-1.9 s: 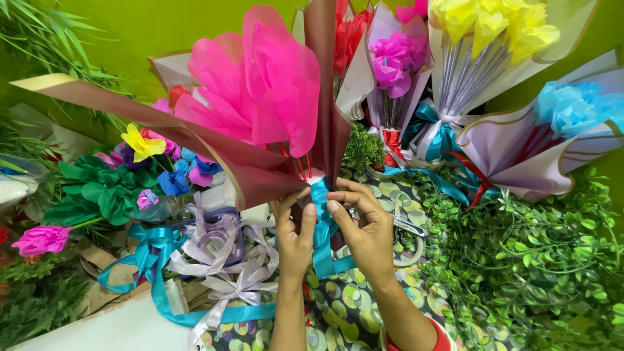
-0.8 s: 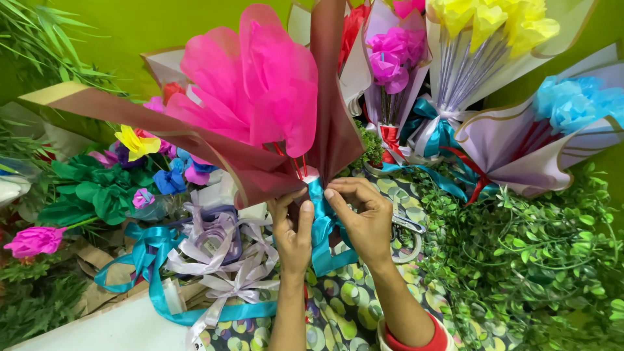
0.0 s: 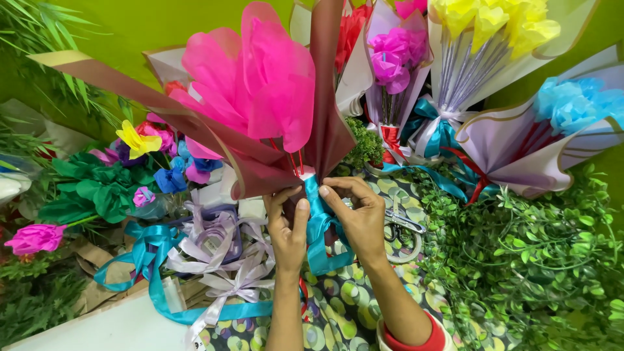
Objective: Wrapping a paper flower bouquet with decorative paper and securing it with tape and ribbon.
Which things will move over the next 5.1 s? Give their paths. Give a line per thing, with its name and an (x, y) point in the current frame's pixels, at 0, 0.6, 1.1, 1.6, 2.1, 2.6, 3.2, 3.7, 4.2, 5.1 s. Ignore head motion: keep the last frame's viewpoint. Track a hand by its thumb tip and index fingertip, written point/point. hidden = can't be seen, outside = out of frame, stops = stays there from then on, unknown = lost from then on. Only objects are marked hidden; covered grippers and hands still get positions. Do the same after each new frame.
pink paper flower bouquet in maroon wrap: (285, 144) (284, 144) (298, 145) (312, 162) (310, 176) (310, 172) (309, 181) (324, 179) (326, 161) (314, 166)
left hand: (302, 200)/(300, 189) (300, 200)/(296, 190) (300, 197)/(303, 188) (319, 204)/(300, 184) (292, 201)/(274, 188) (298, 207)/(280, 190) (312, 226)/(271, 200) (332, 249)/(292, 196) (330, 212)/(290, 187) (337, 212)/(305, 193)
right hand: (322, 190)/(326, 179) (320, 189)/(343, 166) (328, 191)/(329, 159) (316, 207)/(325, 171) (352, 226)/(375, 160) (304, 207)/(304, 187) (332, 212)/(359, 184) (339, 206)/(347, 204) (348, 199)/(345, 199) (341, 201)/(353, 196)

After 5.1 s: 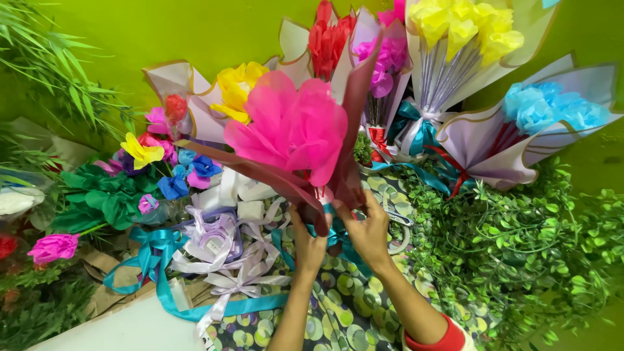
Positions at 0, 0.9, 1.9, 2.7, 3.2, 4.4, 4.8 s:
pink paper flower bouquet in maroon wrap: (307, 171) (308, 180) (309, 184) (309, 187) (306, 185) (301, 184) (300, 182)
left hand: (330, 212)/(300, 195) (326, 220)/(304, 200) (329, 220)/(309, 201) (299, 221)/(305, 222) (310, 221)/(304, 212) (304, 215)/(296, 211) (315, 209)/(297, 203)
right hand: (333, 202)/(344, 197) (332, 199)/(339, 187) (337, 196)/(331, 184) (343, 196)/(334, 209) (341, 187)/(332, 204) (336, 209)/(342, 201) (335, 210)/(336, 204)

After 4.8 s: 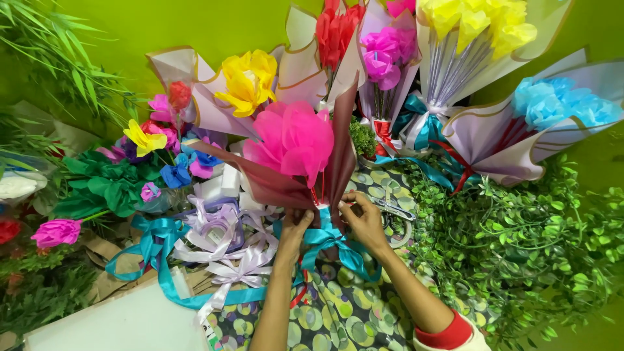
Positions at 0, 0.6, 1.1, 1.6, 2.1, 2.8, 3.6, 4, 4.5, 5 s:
pink paper flower bouquet in maroon wrap: (302, 175) (290, 175) (289, 188) (279, 158) (285, 165) (278, 161) (220, 174) (256, 168) (255, 176) (297, 190)
thin red ribbon strip: (302, 287) (302, 287) (302, 287) (302, 287) (302, 287) (302, 287) (311, 229) (347, 189) (353, 204) (359, 197)
left hand: (318, 203)/(299, 197) (305, 220)/(308, 203) (301, 216)/(304, 203) (291, 197)/(295, 186) (295, 201)/(290, 185) (292, 190)/(285, 174) (240, 212)/(253, 195) (266, 214)/(266, 201) (271, 212)/(283, 204) (304, 222)/(299, 213)
right hand: (338, 204)/(339, 198) (333, 214)/(328, 203) (333, 220)/(332, 218) (350, 194)/(343, 184) (328, 212)/(320, 204) (338, 210)/(327, 206) (322, 249)/(328, 245) (362, 185)/(363, 162) (312, 256)/(314, 252) (328, 228)/(329, 235)

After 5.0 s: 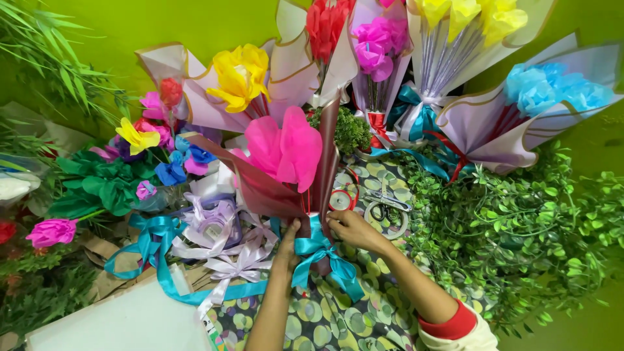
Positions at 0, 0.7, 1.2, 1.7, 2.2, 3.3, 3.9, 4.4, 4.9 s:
thin red ribbon strip: (356, 190) (357, 186) (355, 184) (295, 235) (325, 217) (326, 213) (326, 220) (315, 219) (317, 221)
left hand: (303, 217)/(298, 208) (309, 219)/(313, 245) (308, 234)/(307, 227) (278, 251)/(282, 256) (321, 218)/(327, 218) (322, 223)/(323, 219) (324, 227)/(329, 226) (294, 228)/(290, 221) (289, 224)/(289, 218)
right hand: (327, 223)/(327, 230) (310, 233)/(336, 226) (311, 235)/(331, 226) (321, 226)/(342, 223) (321, 236)/(332, 229) (324, 219)/(321, 216) (326, 212)/(326, 220) (328, 213)/(329, 221) (332, 211)/(331, 215)

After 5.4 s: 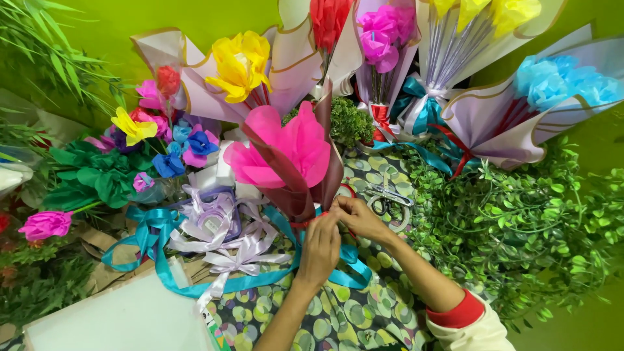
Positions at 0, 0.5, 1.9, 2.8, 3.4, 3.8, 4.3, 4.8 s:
thin red ribbon strip: (307, 223) (323, 206) (342, 202) (348, 194) stops
small dark-handled scissors: (384, 197) (384, 197) hidden (386, 204) (357, 202) (358, 199) stops
left hand: (338, 225)/(343, 213) (317, 212)/(324, 207) (335, 213)/(330, 214) (325, 210)/(323, 210) stops
right hand: (330, 212)/(333, 216) (319, 206)/(323, 210) (353, 196)/(359, 203) (381, 203)/(377, 197) (353, 209)/(357, 204) (350, 196)/(349, 199) (355, 194)/(353, 199) (358, 196)/(358, 205)

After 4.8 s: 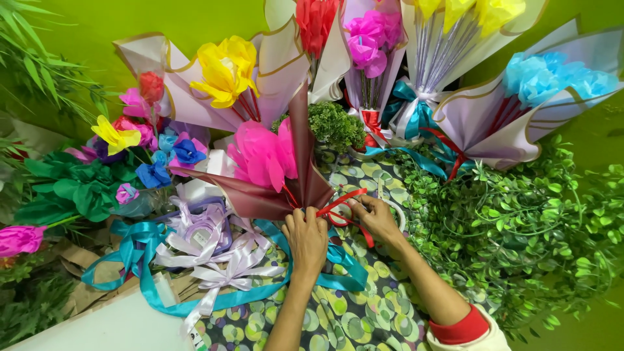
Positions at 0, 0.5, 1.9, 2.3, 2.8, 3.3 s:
thin red ribbon strip: (337, 203) (335, 201) (321, 225) (317, 220) (315, 214) (318, 212)
small dark-handled scissors: (352, 204) hidden (381, 205) stops
left hand: (317, 219)/(316, 219) (318, 219)/(318, 217) (314, 212)/(328, 212) (309, 211)/(318, 194) (300, 232)/(303, 214) (300, 228)/(304, 227)
right hand: (351, 203)/(353, 212) (334, 218)/(331, 213) (319, 210)/(317, 211) (313, 225)/(309, 221) (316, 217)/(317, 213) (313, 224)/(312, 222)

